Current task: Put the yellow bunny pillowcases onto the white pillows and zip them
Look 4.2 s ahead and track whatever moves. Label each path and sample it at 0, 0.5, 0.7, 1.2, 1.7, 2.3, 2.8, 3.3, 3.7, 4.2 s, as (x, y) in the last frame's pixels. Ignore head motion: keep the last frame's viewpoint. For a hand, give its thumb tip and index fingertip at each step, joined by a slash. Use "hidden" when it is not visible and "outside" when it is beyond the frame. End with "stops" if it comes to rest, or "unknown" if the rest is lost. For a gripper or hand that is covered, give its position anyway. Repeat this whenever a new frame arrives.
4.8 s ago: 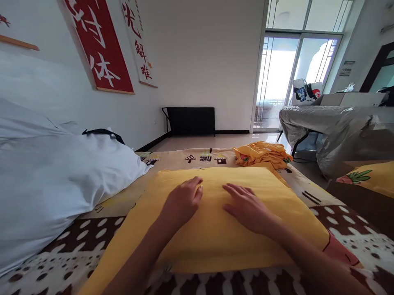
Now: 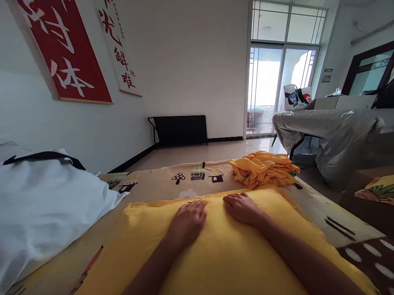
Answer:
pillow in yellow pillowcase: (215, 250) (218, 256) (218, 263) (218, 274) (219, 274) outside outside outside outside outside
left hand: (206, 213)/(209, 205) (166, 208)/(167, 209) (163, 208)/(165, 210) (221, 218)/(223, 211) (157, 236)/(157, 220) (218, 245)/(221, 221) (165, 254)/(174, 227) outside/(194, 268) outside/(150, 291) outside
right hand: (225, 205)/(221, 207) (265, 193)/(264, 198) (279, 197)/(276, 201) (221, 219)/(218, 217) (283, 214)/(275, 201) (233, 245)/(220, 232) (283, 219)/(272, 204) (288, 264)/(270, 241) (310, 274)/(293, 254) outside/(288, 289)

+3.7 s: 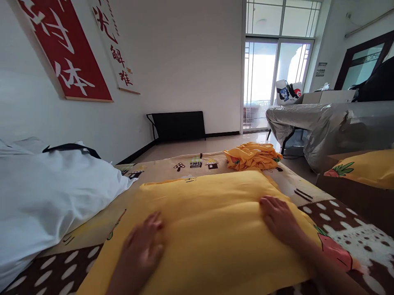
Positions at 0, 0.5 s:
left hand: (156, 242)/(163, 225) (173, 261)/(185, 229)
right hand: (266, 213)/(258, 204) (262, 238)/(249, 218)

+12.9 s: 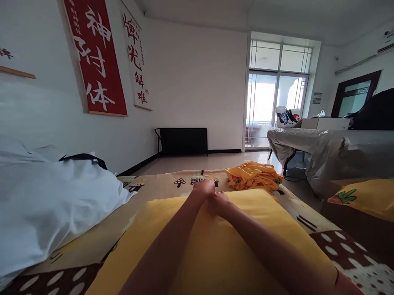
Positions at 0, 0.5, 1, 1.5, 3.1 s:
pillow in yellow pillowcase: (212, 246) (210, 239) (217, 234) (213, 240) (217, 223)
left hand: (218, 189)/(215, 189) (186, 197)/(184, 201) (182, 195)/(184, 196) (215, 205)/(213, 199) unknown
right hand: (211, 205)/(208, 203) (235, 194)/(236, 198) (252, 192)/(251, 193) (263, 201)/(263, 197) (184, 240)/(179, 221)

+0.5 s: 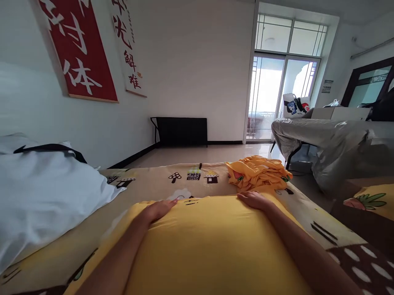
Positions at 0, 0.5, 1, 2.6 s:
pillow in yellow pillowcase: (206, 250) (215, 250) (210, 254) (215, 253)
left hand: (178, 198)/(177, 201) (171, 199)/(175, 197) (213, 212)/(210, 202) unknown
right hand: (238, 195)/(239, 199) (260, 195)/(257, 195) (272, 205)/(271, 200) (159, 291)/(156, 251)

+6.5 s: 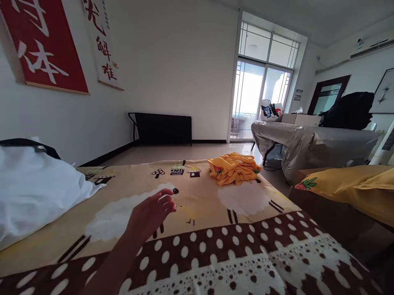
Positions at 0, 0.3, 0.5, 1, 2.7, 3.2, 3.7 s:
crumpled yellow pillowcase: (234, 167) (234, 167) (226, 167) hidden (222, 170) (224, 165) (221, 170)
left hand: (162, 197)/(171, 194) (174, 203)/(179, 204) (162, 201)/(167, 201) (156, 200)/(160, 199) (215, 200)/(218, 185) (218, 200)/(221, 192) (212, 191)/(211, 186)

